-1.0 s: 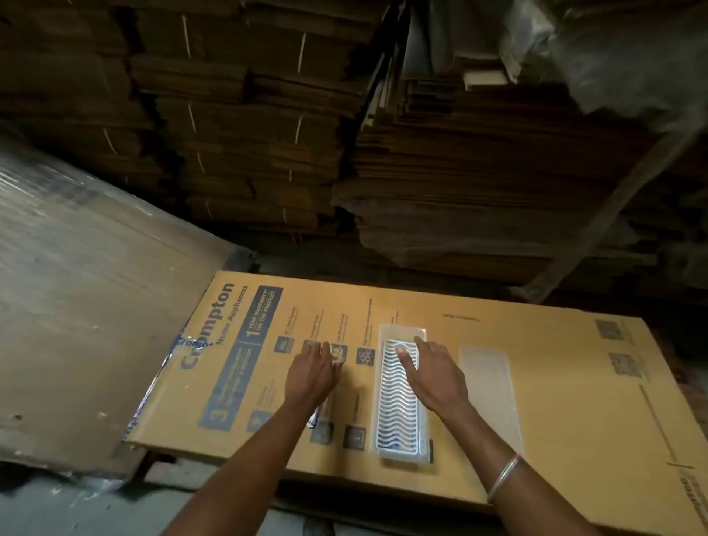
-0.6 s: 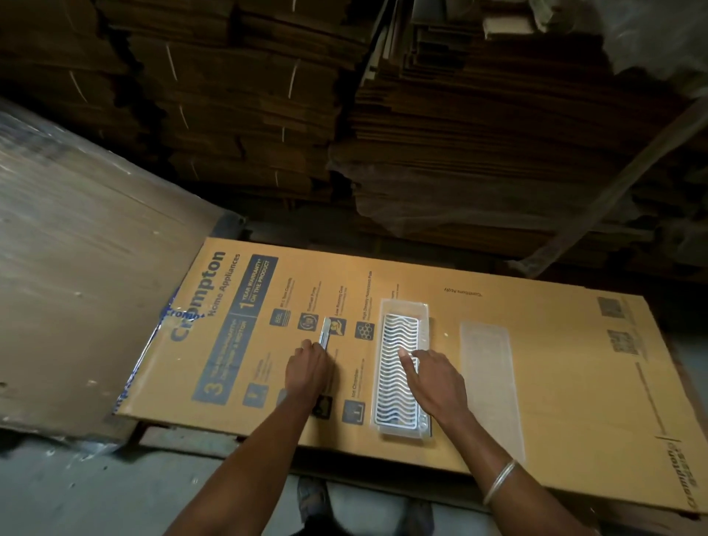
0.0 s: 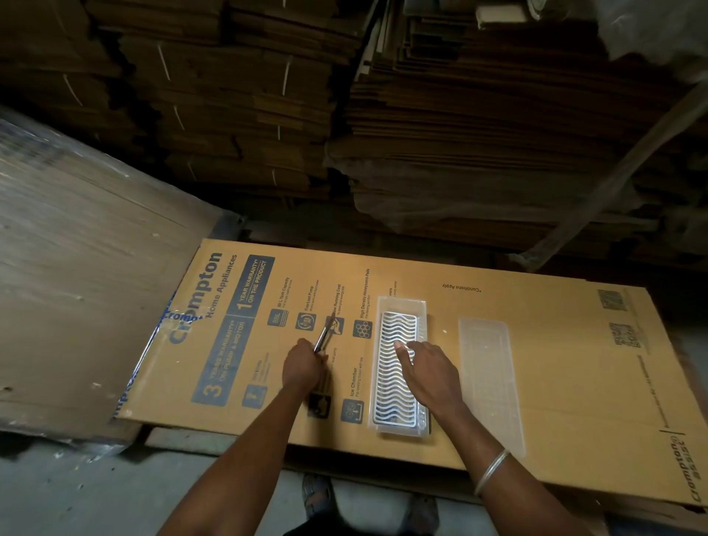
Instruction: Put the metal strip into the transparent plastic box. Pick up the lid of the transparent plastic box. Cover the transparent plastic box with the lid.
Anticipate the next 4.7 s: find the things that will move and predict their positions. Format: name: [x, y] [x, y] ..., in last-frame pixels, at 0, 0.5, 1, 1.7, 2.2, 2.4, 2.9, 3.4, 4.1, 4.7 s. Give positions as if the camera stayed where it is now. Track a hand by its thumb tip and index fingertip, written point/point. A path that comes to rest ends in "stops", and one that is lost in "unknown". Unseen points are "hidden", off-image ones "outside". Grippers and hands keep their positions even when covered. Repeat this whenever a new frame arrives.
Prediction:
metal strip utility knife: [320, 346] [329, 342] [332, 344] [402, 361] stops
transparent plastic lid: [491, 385] [491, 385] [491, 385] [491, 385] [491, 385] [491, 385] [490, 380] [444, 356] [403, 360] [404, 360]
left hand: [320, 352]/[310, 353] [330, 347]/[331, 336] [332, 358]/[338, 331] [395, 360]/[393, 363] [397, 355]/[397, 347] [397, 355]/[395, 346] [396, 356]/[399, 340] [378, 356]/[367, 342] [375, 427]/[377, 374] [374, 424]/[386, 362]
right hand: [400, 342]/[408, 348] [400, 343]/[407, 350] [399, 343]/[406, 351] [447, 339]/[450, 348] [470, 352]/[469, 365] [469, 358]/[478, 365] [456, 389]/[499, 368] [409, 361]/[457, 333] [373, 363]/[418, 327] [415, 386]/[426, 331]

